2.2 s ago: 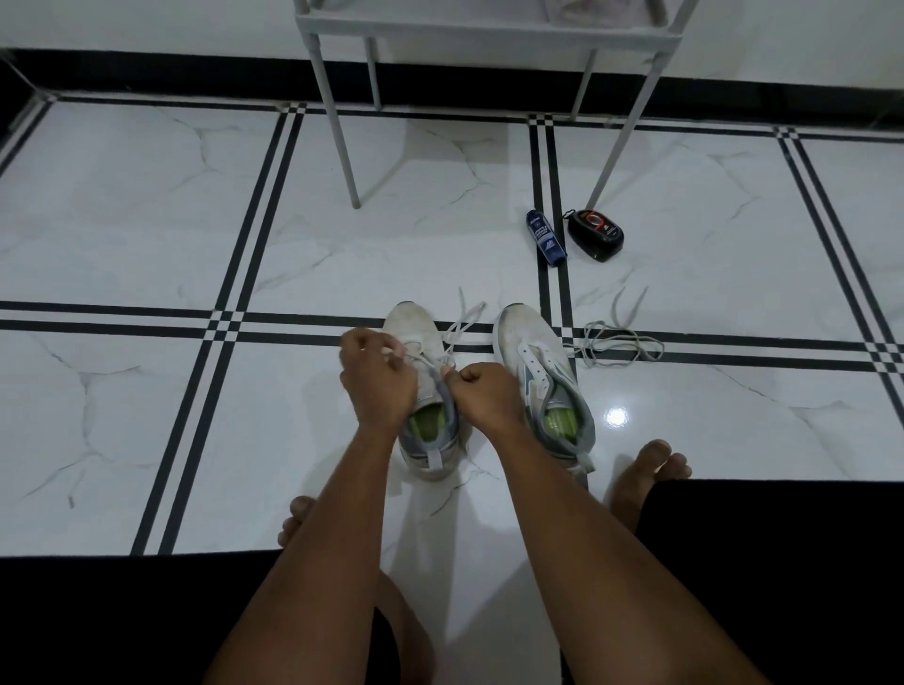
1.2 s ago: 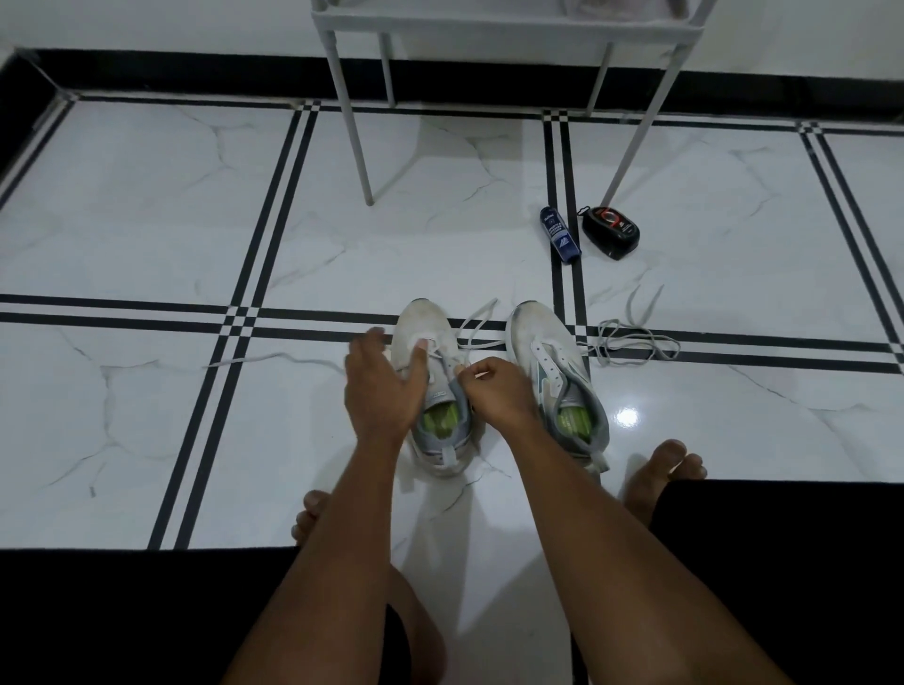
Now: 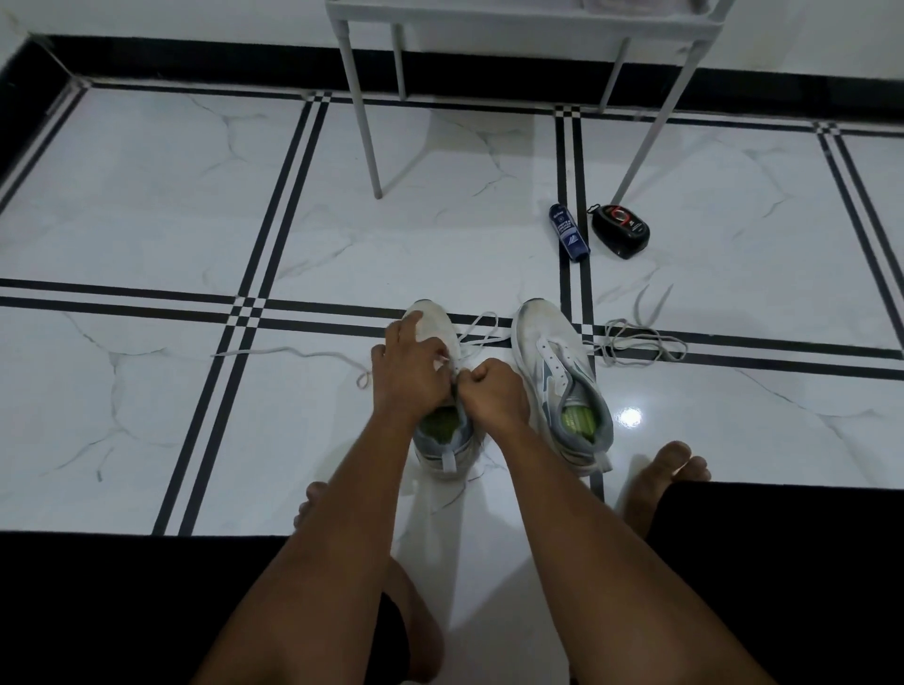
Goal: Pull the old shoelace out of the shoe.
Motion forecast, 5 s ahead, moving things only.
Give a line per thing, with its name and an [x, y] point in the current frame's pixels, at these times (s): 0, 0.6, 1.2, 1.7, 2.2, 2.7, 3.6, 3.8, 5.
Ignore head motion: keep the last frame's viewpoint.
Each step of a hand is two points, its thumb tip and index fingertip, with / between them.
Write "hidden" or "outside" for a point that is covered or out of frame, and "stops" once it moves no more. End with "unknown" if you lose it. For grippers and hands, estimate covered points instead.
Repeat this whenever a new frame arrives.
old white shoelace: [448, 353] [442, 356] [358, 371] [342, 354] [332, 357] [334, 356] [339, 353] [429, 351] [419, 356]
left hand: [445, 367]/[443, 357] [444, 364]/[439, 354] [449, 367]/[444, 357] [419, 328]/[385, 332] [407, 368]/[398, 371] [409, 369]/[398, 371] [411, 368]/[401, 373] [412, 368]/[401, 373] [416, 359]/[417, 363]
right hand: [468, 372]/[472, 386] [471, 375]/[477, 391] [472, 381]/[480, 394] [470, 380]/[478, 394] [427, 376]/[428, 363] [427, 373]/[427, 358] [438, 353]/[428, 359] [498, 305]/[492, 302] [414, 401]/[444, 367]

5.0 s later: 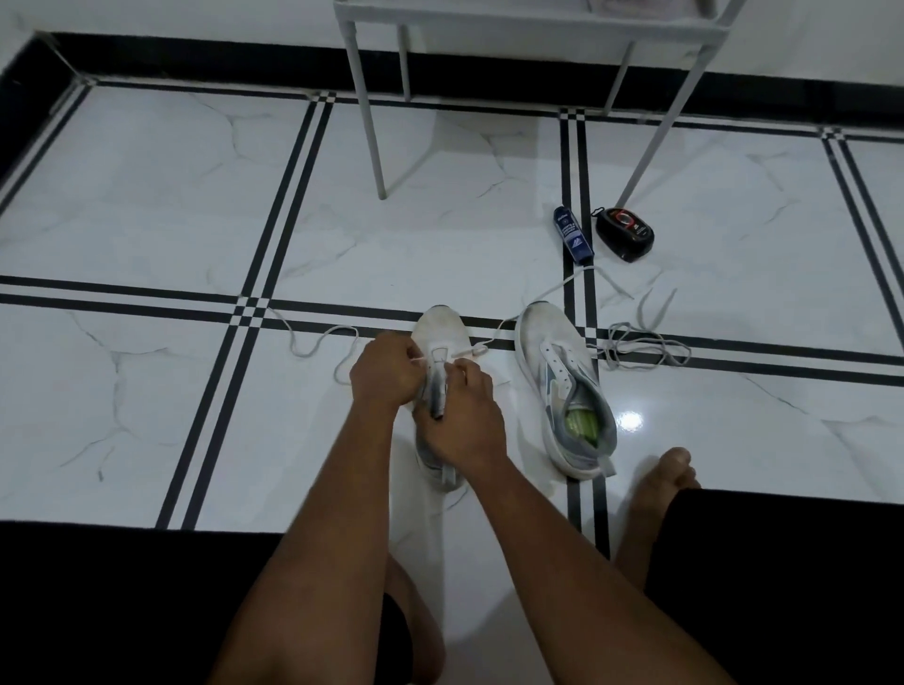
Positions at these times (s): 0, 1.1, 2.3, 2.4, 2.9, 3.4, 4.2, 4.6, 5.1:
old white shoelace: [422, 359] [400, 351] [414, 345] [413, 336] [419, 340] [414, 349] [416, 350] [400, 352] [397, 342]
left hand: [420, 361]/[420, 365] [355, 338]/[369, 322] [408, 343]/[410, 347] [414, 334]/[411, 338] [416, 331]/[415, 332] [411, 370]/[416, 368] [411, 360]/[414, 358] [422, 353]/[411, 361] [384, 362]/[399, 363]
right hand: [417, 404]/[448, 370] [433, 396]/[445, 379] stops

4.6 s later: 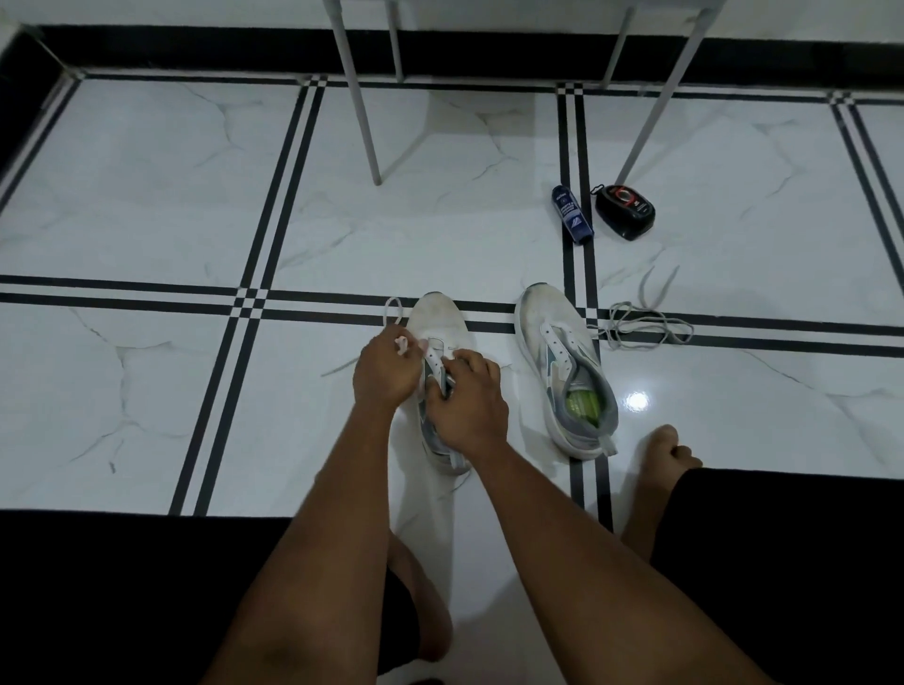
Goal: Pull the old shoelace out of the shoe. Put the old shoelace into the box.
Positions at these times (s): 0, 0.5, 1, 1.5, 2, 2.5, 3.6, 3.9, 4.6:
white sneaker with green insole: [441, 379] [443, 378] [441, 379] [458, 365] [458, 365] [458, 365] [418, 345] [365, 333] hidden
white sneaker with green insole: [565, 369] [565, 369] [565, 369] [565, 369] [565, 369] [565, 369] [482, 347] [428, 337] [459, 293]
old white shoelace: [400, 338] [396, 329] [393, 362] [460, 278] [600, 264] [629, 319] [650, 328] stops
left hand: [421, 338]/[412, 346] [384, 348]/[400, 349] [384, 385]/[379, 372] [449, 297]/[447, 297] [617, 252]/[602, 264] [624, 309]/[632, 302] [428, 353]/[426, 331] [377, 345]/[367, 318] outside
right hand: [434, 380]/[442, 365] [435, 380]/[444, 366] [435, 379]/[443, 366] [485, 235]/[477, 240] [656, 259]/[638, 275] [658, 328]/[676, 318] [471, 354]/[494, 352] [417, 346]/[441, 337] outside

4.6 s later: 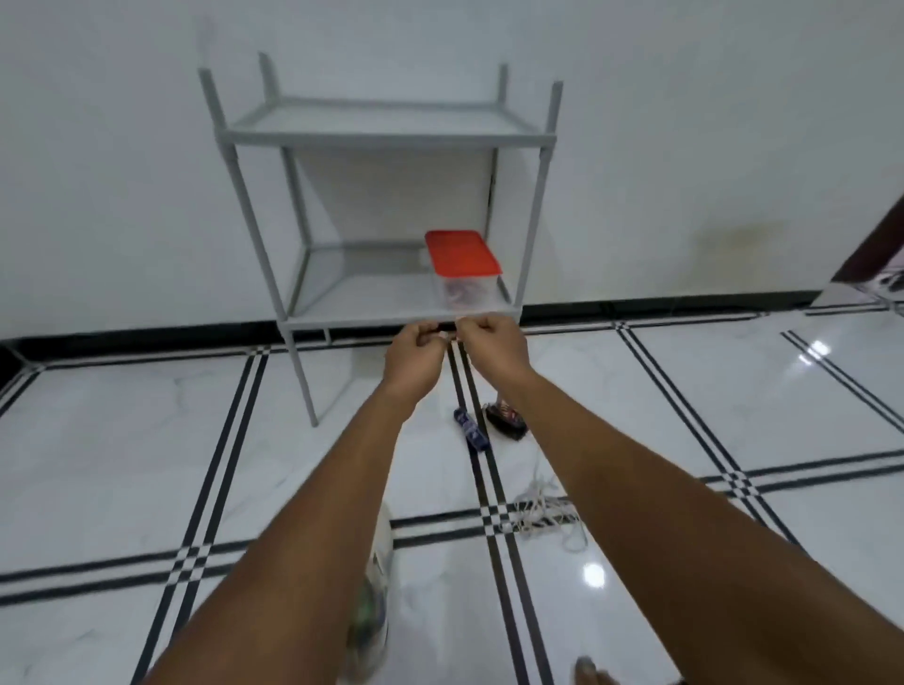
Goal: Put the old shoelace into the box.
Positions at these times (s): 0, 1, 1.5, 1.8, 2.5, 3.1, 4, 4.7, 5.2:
clear plastic box: [465, 284] [462, 293] [459, 318] [463, 428] [471, 501] [469, 507] [516, 486] [456, 521] [456, 522]
red plastic lid: [462, 253] [463, 247] [472, 268] [479, 393] [476, 469] [475, 467] [439, 528] [451, 542] [433, 528]
bunch of new white shoelaces: hidden hidden hidden hidden hidden hidden [511, 484] [448, 513] [436, 515]
left hand: [440, 337]/[441, 326] [455, 288]/[450, 273] [439, 297]/[440, 286] [445, 400]/[438, 402] [476, 465]/[457, 468] [462, 450]/[455, 489] [412, 545]/[410, 542] [434, 557]/[445, 579] [432, 561]/[442, 570]
right hand: [461, 321]/[459, 332] [472, 294]/[482, 272] [480, 302]/[498, 269] [473, 404]/[477, 399] [472, 485]/[480, 471] [473, 507]/[477, 480] [563, 491]/[548, 503] [496, 544]/[493, 573] [445, 542]/[438, 491]

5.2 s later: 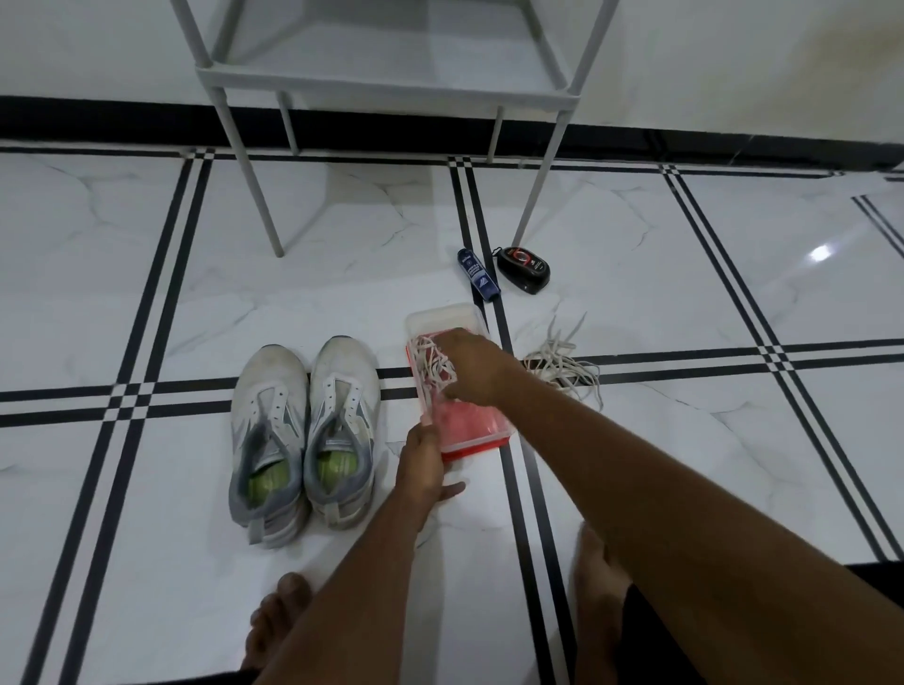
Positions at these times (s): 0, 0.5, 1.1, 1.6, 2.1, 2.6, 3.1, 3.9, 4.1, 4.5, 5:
old white shoelace: [564, 370] [564, 370] [564, 370] [564, 370] [516, 373] [526, 310] [434, 347] [475, 363] hidden hidden hidden
old white shoelace: [558, 363] [558, 363] [558, 363] [558, 363] [520, 364] [523, 303] [430, 334] [474, 354] hidden hidden hidden
clear plastic box: [456, 376] [448, 366] [438, 340] [440, 341] [440, 341] [441, 339] [437, 340] [467, 339] [480, 338] [460, 348] [466, 345]
red plastic lid: [460, 398] [460, 398] [460, 398] [460, 398] [460, 398] [460, 398] [443, 348] [476, 292] [472, 322] [477, 327] [479, 325]
bunch of new white shoelaces: [436, 366] [431, 381] [499, 456] [478, 455] [480, 457] [473, 463] stops
left hand: [429, 416]/[439, 426] [428, 409]/[439, 419] [396, 388]/[446, 418] [468, 467]/[462, 444] [456, 466]/[453, 449] [433, 366]/[420, 358] [399, 362]/[408, 374] [473, 323]/[457, 336] [447, 363]/[397, 345] [427, 374]/[443, 365] [431, 371]/[416, 351]
right hand: [446, 397]/[440, 339] [443, 401]/[435, 397] [495, 453]/[491, 456] [521, 412]/[529, 405] [508, 395]/[514, 374] [528, 303]/[524, 298] [457, 354]/[486, 321] [503, 351]/[488, 373] [513, 339]/[498, 343] [497, 367]/[510, 345] [514, 355]/[505, 347]

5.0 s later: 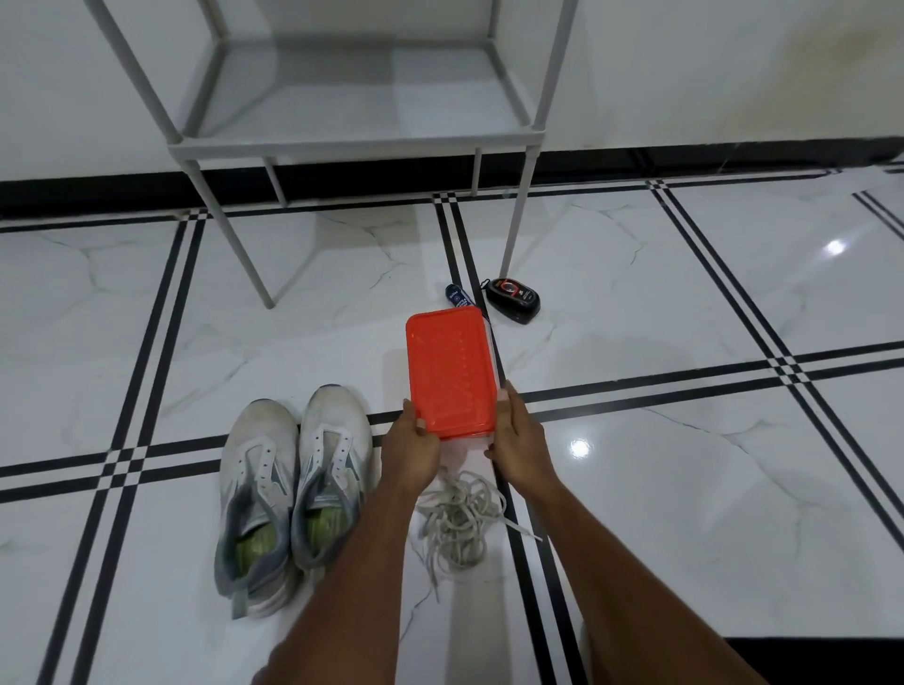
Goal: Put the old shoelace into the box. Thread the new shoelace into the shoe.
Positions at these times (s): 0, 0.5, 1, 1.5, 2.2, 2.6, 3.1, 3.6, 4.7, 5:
white sneaker with green insole: [332, 482] [332, 482] [332, 482] [332, 482] [332, 482] [332, 482] [332, 482] [330, 503] [439, 448] [410, 443]
clear plastic box: [455, 384] [459, 388] [453, 388] [463, 389] [466, 122] [457, 106] [459, 107] [459, 107] [459, 107] hidden
red plastic lid: [452, 373] [458, 377] [451, 376] [464, 377] [472, 48] [461, 19] [462, 8] hidden hidden hidden
bunch of new white shoelaces: [459, 520] [459, 520] [459, 520] [459, 520] [459, 520] [459, 520] [459, 520] [459, 520] [459, 520] [490, 531]
left hand: [417, 416]/[402, 396] [431, 414]/[430, 393] [420, 413]/[425, 393] [430, 425]/[440, 408] [420, 139]/[412, 121] [440, 85]/[422, 30] [457, 111]/[464, 119] [307, 461]/[312, 455] [445, 440]/[431, 405] [439, 480]/[417, 447]
right hand: [501, 394]/[493, 384] [499, 401]/[493, 386] [487, 398]/[486, 370] [504, 402]/[502, 381] [513, 137]/[539, 121] [476, 30]/[483, 48] [473, 96]/[466, 114] [346, 459]/[355, 459] [484, 431]/[475, 434] [461, 568]/[484, 486]

